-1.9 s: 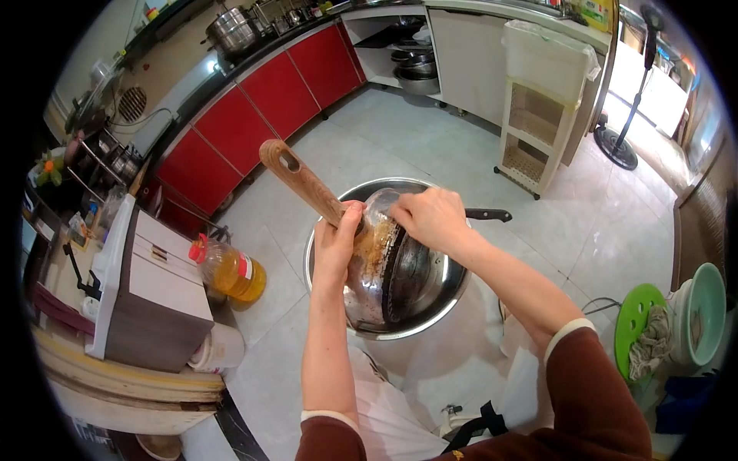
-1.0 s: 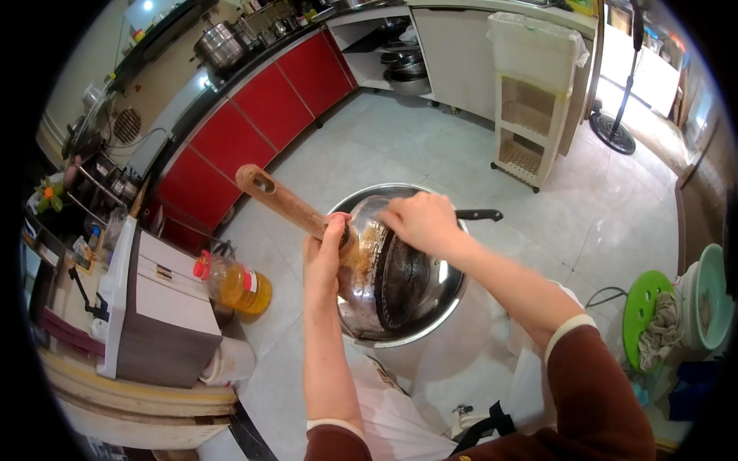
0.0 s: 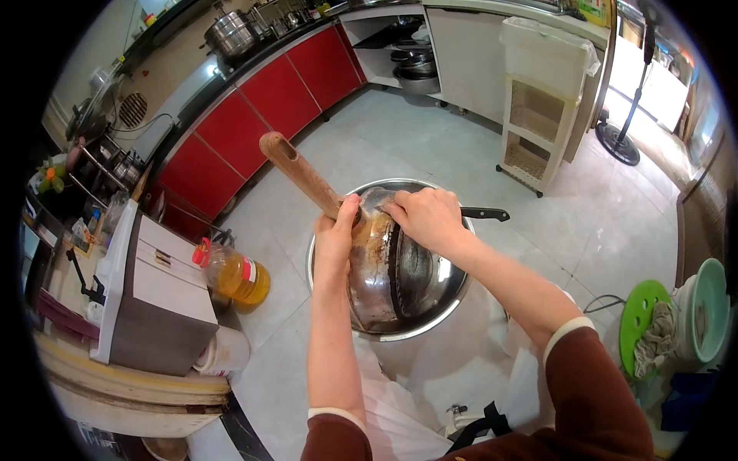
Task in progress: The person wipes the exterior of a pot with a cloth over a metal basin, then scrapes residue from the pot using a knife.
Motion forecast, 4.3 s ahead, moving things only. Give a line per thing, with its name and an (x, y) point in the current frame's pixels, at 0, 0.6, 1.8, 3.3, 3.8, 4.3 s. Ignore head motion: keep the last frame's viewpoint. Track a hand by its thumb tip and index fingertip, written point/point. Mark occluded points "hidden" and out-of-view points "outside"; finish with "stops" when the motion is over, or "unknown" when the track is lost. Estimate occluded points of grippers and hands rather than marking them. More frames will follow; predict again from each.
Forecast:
black-handled knife: (465, 212) (461, 205) (453, 201) (458, 206) (468, 227) (458, 214)
left hand: (351, 197)/(358, 202) (361, 221)/(354, 207) (358, 221)/(349, 209) (361, 221)/(352, 211) (365, 220)/(355, 207) (356, 220)/(345, 208)

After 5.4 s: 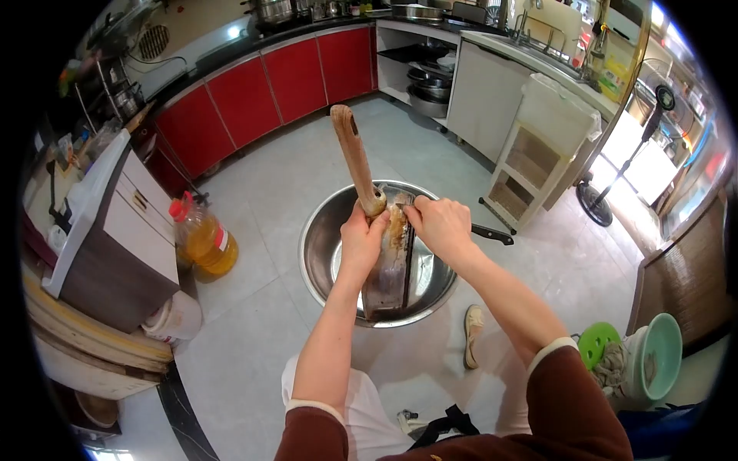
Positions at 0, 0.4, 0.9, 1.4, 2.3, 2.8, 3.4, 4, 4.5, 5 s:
steel saucepan with wooden handle: (389, 251) (388, 251) (384, 248) (392, 253) (394, 252) (401, 255) (396, 251) (396, 243) (399, 234) (400, 235)
black-handled knife: (474, 228) (467, 239) (465, 215) (476, 231) (465, 228) (466, 231) (460, 242) (470, 215) (482, 214) (480, 220)
left hand: (386, 211)/(376, 196) (383, 208)/(372, 196) (371, 187)/(363, 185) (391, 192)/(384, 197) (375, 192)/(363, 195) (384, 195)/(375, 195) (370, 196)/(363, 195) (373, 196)/(371, 196) (391, 197)/(390, 197) (392, 198)/(389, 197)
right hand: (407, 208)/(421, 214) (396, 223)/(411, 227) (398, 198)/(411, 205) (411, 210)/(425, 214) (398, 205)/(411, 212) (401, 207)/(414, 213) (393, 216)/(409, 222) (405, 199)/(420, 206) (420, 201)/(431, 207) (417, 208)/(430, 213)

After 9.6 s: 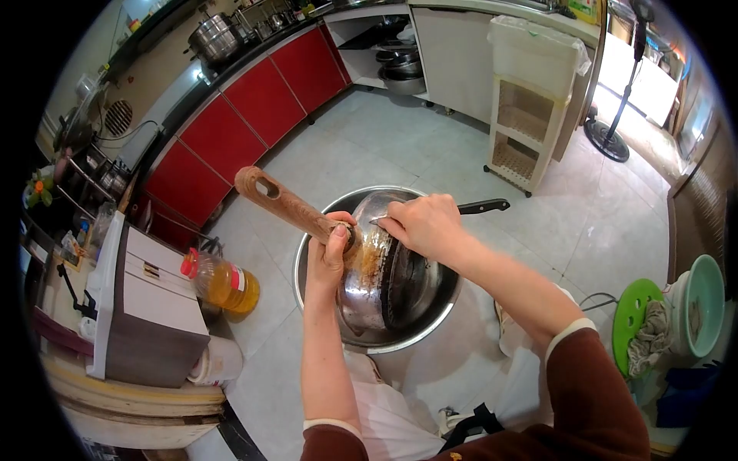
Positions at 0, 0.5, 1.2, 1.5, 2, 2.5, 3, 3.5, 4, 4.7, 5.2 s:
black-handled knife: (462, 210) (466, 210) (464, 216) (464, 219) (454, 226) (462, 210) (464, 204) (469, 217) (466, 209) (462, 225) (464, 216)
left hand: (343, 225)/(351, 223) (346, 221)/(354, 219) (347, 215)/(356, 214) (348, 213)/(355, 216) (340, 210)/(349, 213) (350, 209)/(356, 212) (356, 209)/(361, 211) (353, 211)/(359, 213) (353, 211)/(357, 212) (357, 210)/(360, 211) (349, 211)/(356, 214)
right hand: (384, 221)/(403, 222) (387, 222)/(405, 221) (384, 224)/(405, 223) (383, 230)/(403, 230) (374, 236)/(395, 233) (382, 221)/(402, 220) (385, 215)/(406, 213) (390, 227)/(410, 227) (389, 217)/(409, 219) (386, 242)/(404, 240) (387, 228)/(404, 226)

